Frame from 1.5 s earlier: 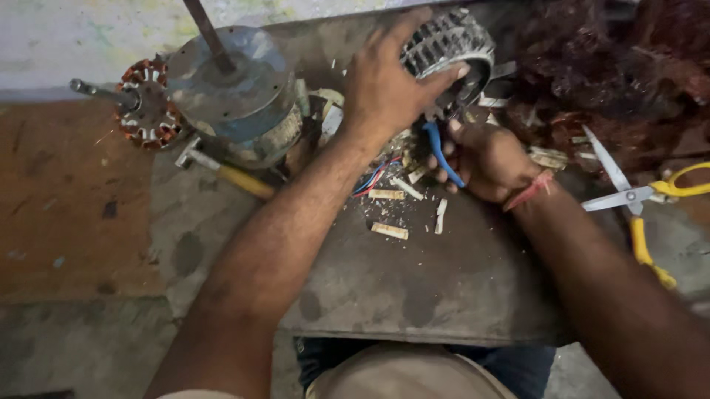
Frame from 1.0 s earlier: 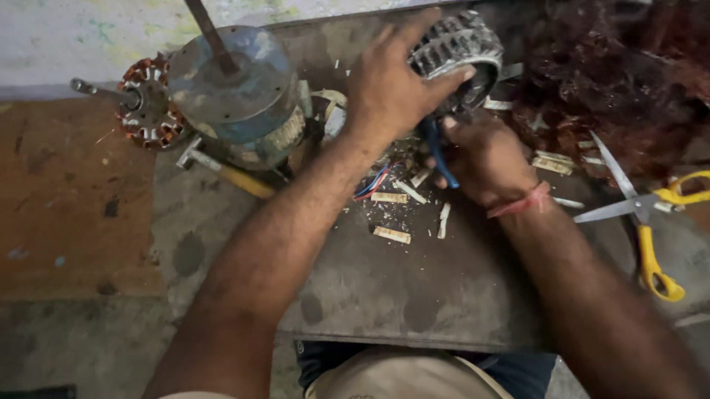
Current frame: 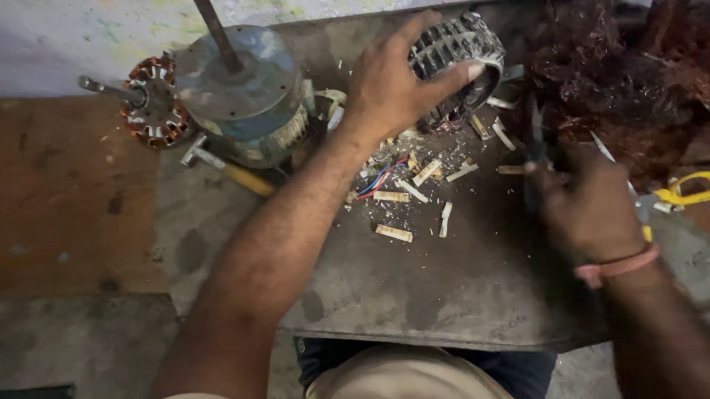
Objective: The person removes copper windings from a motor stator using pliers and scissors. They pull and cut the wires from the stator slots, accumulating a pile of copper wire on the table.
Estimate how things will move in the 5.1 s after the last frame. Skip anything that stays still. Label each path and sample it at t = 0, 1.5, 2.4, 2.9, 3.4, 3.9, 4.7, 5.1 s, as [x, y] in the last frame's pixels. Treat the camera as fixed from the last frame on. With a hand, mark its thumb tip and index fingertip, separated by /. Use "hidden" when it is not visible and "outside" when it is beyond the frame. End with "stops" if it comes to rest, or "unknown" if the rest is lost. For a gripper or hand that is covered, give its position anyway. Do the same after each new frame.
ribbed metal motor stator: [457, 67] [448, 77] [450, 86] [444, 85] stops
blue-handled pliers: [538, 161] [532, 139] stops
left hand: [466, 75]/[430, 18] [423, 59]/[408, 57] [425, 59]/[417, 71] [422, 58]/[416, 59] [419, 58]/[422, 80] [419, 60]/[420, 77] [418, 63]/[418, 57] [420, 62]/[404, 49]
right hand: [537, 168]/[555, 161] [437, 144]/[452, 126] [437, 152]/[447, 123] [434, 150]/[438, 125] [479, 139]/[447, 118] [445, 145]/[435, 124] [461, 135]/[484, 98] [440, 137]/[528, 70]

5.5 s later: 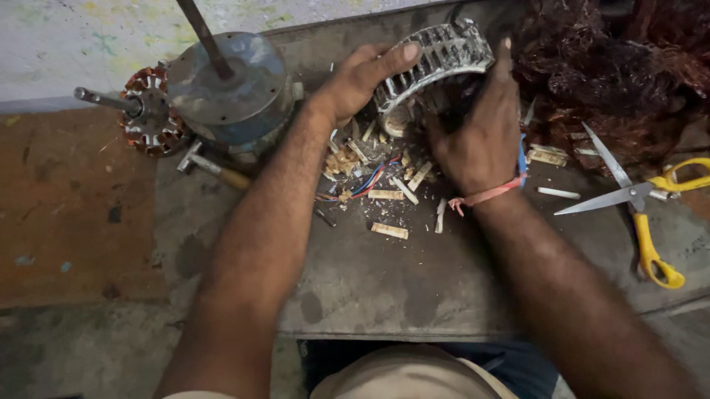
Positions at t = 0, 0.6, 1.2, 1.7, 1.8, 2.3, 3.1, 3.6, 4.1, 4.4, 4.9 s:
ribbed metal motor stator: [435, 75] [426, 73] [420, 78] [420, 80] [422, 80] [419, 76] [418, 75] [414, 76] [419, 76] [422, 74] [416, 75]
left hand: [406, 57]/[413, 65] [392, 60]/[394, 63] [393, 80]/[403, 83] [376, 50]/[405, 63] [381, 49]/[410, 57] [388, 83]/[394, 67] [404, 71]/[401, 76] [374, 49]/[394, 46] [387, 45]/[414, 52] [393, 56]/[409, 57] [401, 47]/[409, 64]
right hand: [425, 117]/[510, 52] [440, 102]/[497, 25] [431, 93]/[481, 14] [427, 95]/[481, 18] [426, 93]/[479, 21] [429, 96]/[481, 16] [433, 97]/[490, 14] [423, 95]/[484, 16] [424, 88]/[489, 12] [427, 90]/[491, 15] [429, 90]/[482, 16]

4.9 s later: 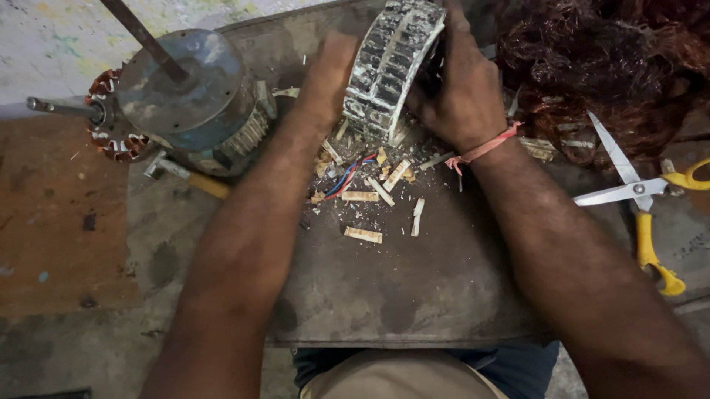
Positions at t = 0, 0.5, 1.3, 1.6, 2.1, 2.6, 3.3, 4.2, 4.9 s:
ribbed metal motor stator: [394, 68] [396, 67] [393, 73] [395, 73] [399, 76] [400, 72] [403, 71] [410, 66] [409, 64]
blue-handled pliers: hidden hidden hidden hidden [490, 191] [490, 191] [490, 191] [505, 156] [465, 119]
left hand: [376, 37]/[388, 54] [378, 51]/[386, 30] [384, 46]/[394, 50] [385, 45]/[399, 54] [375, 44]/[400, 52] [360, 21]/[367, 18] [411, 71]/[405, 34] [415, 71]/[398, 26] [408, 68]/[405, 40]
right hand: [408, 84]/outside [407, 79]/[456, 2] [433, 93]/[457, 1] [437, 82]/[448, 0] [439, 78]/[439, 25] [466, 59]/[471, 33] [433, 91]/[454, 81] [508, 185]/[508, 168] [503, 152]/[499, 109]

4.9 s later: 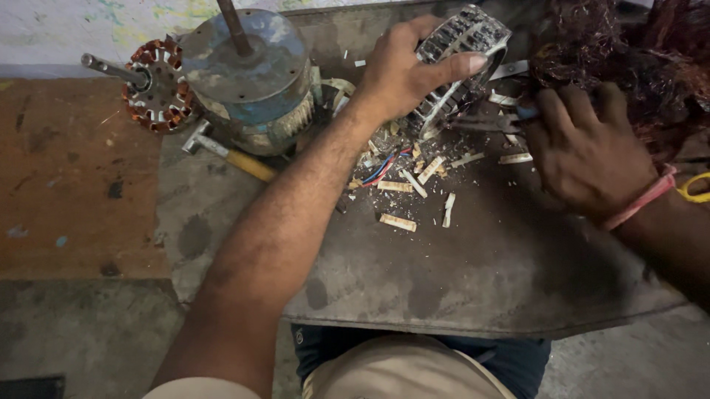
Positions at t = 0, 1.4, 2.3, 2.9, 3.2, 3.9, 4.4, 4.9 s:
ribbed metal motor stator: [458, 69] [445, 62] [451, 58] stops
blue-handled pliers: [514, 120] [490, 147] [498, 129] [493, 150] [499, 146] [510, 153] [501, 158] [490, 165]
left hand: [474, 68]/[460, 47] [455, 33]/[441, 5] [465, 49]/[449, 39] [470, 61]/[456, 50] [472, 60]/[455, 53] [474, 61]/[455, 49] [476, 63]/[457, 44] [475, 68]/[448, 27]
right hand: [540, 153]/[539, 116] [482, 171]/[498, 163] [505, 159]/[513, 139] [497, 167]/[505, 171] [500, 160]/[511, 165] [525, 146]/[517, 166] [529, 142]/[509, 175] [504, 165]/[492, 169]

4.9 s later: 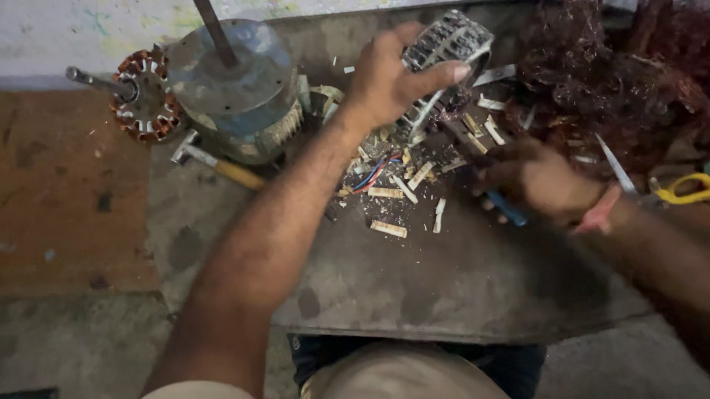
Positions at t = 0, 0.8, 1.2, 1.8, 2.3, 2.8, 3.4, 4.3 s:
ribbed metal motor stator: [443, 71] [441, 70] [443, 69] [442, 78] [424, 93] [426, 121] [442, 99] [439, 103]
blue-handled pliers: [479, 172] [487, 155] [497, 156] [534, 144] [529, 150] [521, 153] [528, 149] [452, 173]
left hand: [462, 78]/[435, 38] [450, 69]/[441, 42] [453, 67]/[440, 36] [465, 67]/[431, 10] [433, 99]/[416, 22] [437, 121]/[421, 54] [468, 102]/[430, 43] [455, 102]/[446, 81]
right hand: [493, 172]/[482, 175] [506, 183]/[499, 156] [507, 175]/[499, 160] [531, 174]/[539, 177] [529, 178]/[538, 179] [517, 177]/[532, 179] [516, 170]/[533, 178] [476, 157]/[452, 173]

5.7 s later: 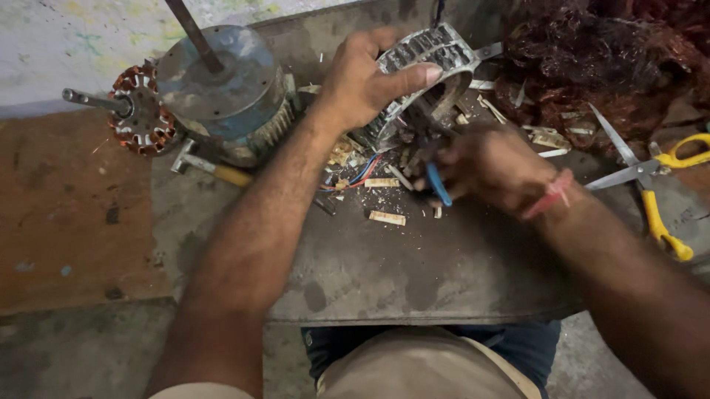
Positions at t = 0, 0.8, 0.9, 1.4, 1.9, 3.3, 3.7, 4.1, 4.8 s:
blue-handled pliers: [433, 157] [429, 143] [432, 148] [442, 127] [436, 147] [441, 130] [452, 153] [461, 144] [438, 129]
left hand: [430, 78]/[427, 46] [432, 78]/[427, 38] [430, 75]/[430, 48] [432, 81]/[432, 53] [433, 76]/[433, 51] [430, 84]/[432, 53] [430, 85]/[433, 57] stops
right hand: [451, 155]/[435, 155] [455, 142]/[437, 148] [456, 142]/[442, 149] [446, 160]/[453, 139] [427, 155]/[423, 156] [445, 166]/[454, 141] [463, 131]/[445, 160] [453, 150]/[459, 153] [450, 153]/[475, 161]

